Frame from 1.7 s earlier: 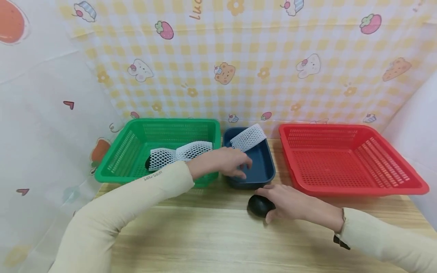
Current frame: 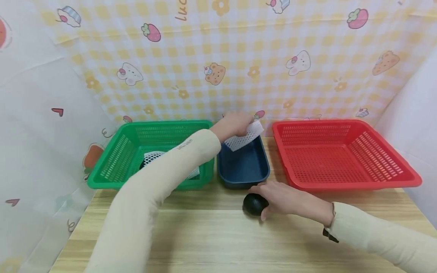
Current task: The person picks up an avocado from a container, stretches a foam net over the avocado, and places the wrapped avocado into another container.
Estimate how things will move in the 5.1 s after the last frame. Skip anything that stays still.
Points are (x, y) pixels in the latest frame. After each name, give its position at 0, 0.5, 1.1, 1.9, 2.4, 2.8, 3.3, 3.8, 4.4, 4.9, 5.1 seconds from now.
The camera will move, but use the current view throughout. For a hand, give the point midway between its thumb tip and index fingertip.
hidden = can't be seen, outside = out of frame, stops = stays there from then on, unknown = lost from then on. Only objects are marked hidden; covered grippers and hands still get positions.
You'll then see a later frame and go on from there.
dark avocado: (255, 204) (255, 204) (255, 204) (255, 203) (261, 185) (263, 161) (257, 163) (252, 166) (247, 168) stops
white foam net sleeve: (244, 136) (226, 133) (212, 154) (212, 164) (211, 163) (217, 164) (223, 167) (227, 170) (231, 172) (234, 171) (234, 170)
left hand: (245, 129) (228, 125) (209, 149) (209, 159) (208, 159) (214, 160) (223, 164) (228, 167) (236, 169) (240, 171) (240, 171)
right hand: (253, 209) (252, 209) (252, 209) (251, 207) (256, 190) (261, 164) (254, 165) (251, 167) (247, 169) stops

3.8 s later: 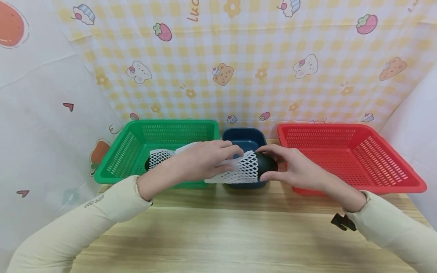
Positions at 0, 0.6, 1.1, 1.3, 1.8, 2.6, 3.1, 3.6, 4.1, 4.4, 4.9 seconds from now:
dark avocado: (259, 166) (253, 168) (250, 168) (250, 168) (246, 167) (241, 166) (242, 167) (238, 167) (237, 166) stops
left hand: (235, 166) (243, 168) (246, 171) (246, 171) (245, 169) (239, 167) (241, 167) (235, 170) stops
right hand: (257, 167) (253, 169) (252, 167) (252, 166) (249, 165) (245, 165) (241, 168) (249, 164) (254, 170) (252, 168) (249, 166)

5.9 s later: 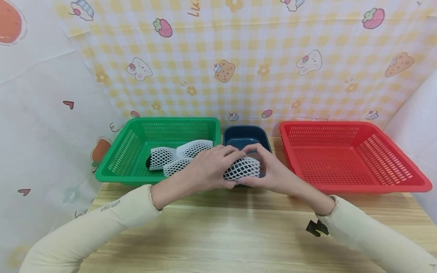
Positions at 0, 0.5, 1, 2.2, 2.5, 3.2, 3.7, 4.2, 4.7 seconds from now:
dark avocado: (240, 168) (242, 167) (244, 163) (254, 164) (251, 165) (244, 166) (219, 159) (178, 148) (147, 161)
white foam net sleeve: (240, 168) (242, 167) (241, 164) (252, 164) (249, 165) (245, 166) (224, 160) (182, 148) (150, 162)
left hand: (240, 170) (243, 168) (230, 166) (187, 174) (205, 172) (241, 169) (219, 159) (178, 148) (145, 163)
right hand: (240, 166) (236, 165) (243, 162) (257, 163) (254, 163) (246, 165) (269, 162) (287, 171) (292, 172)

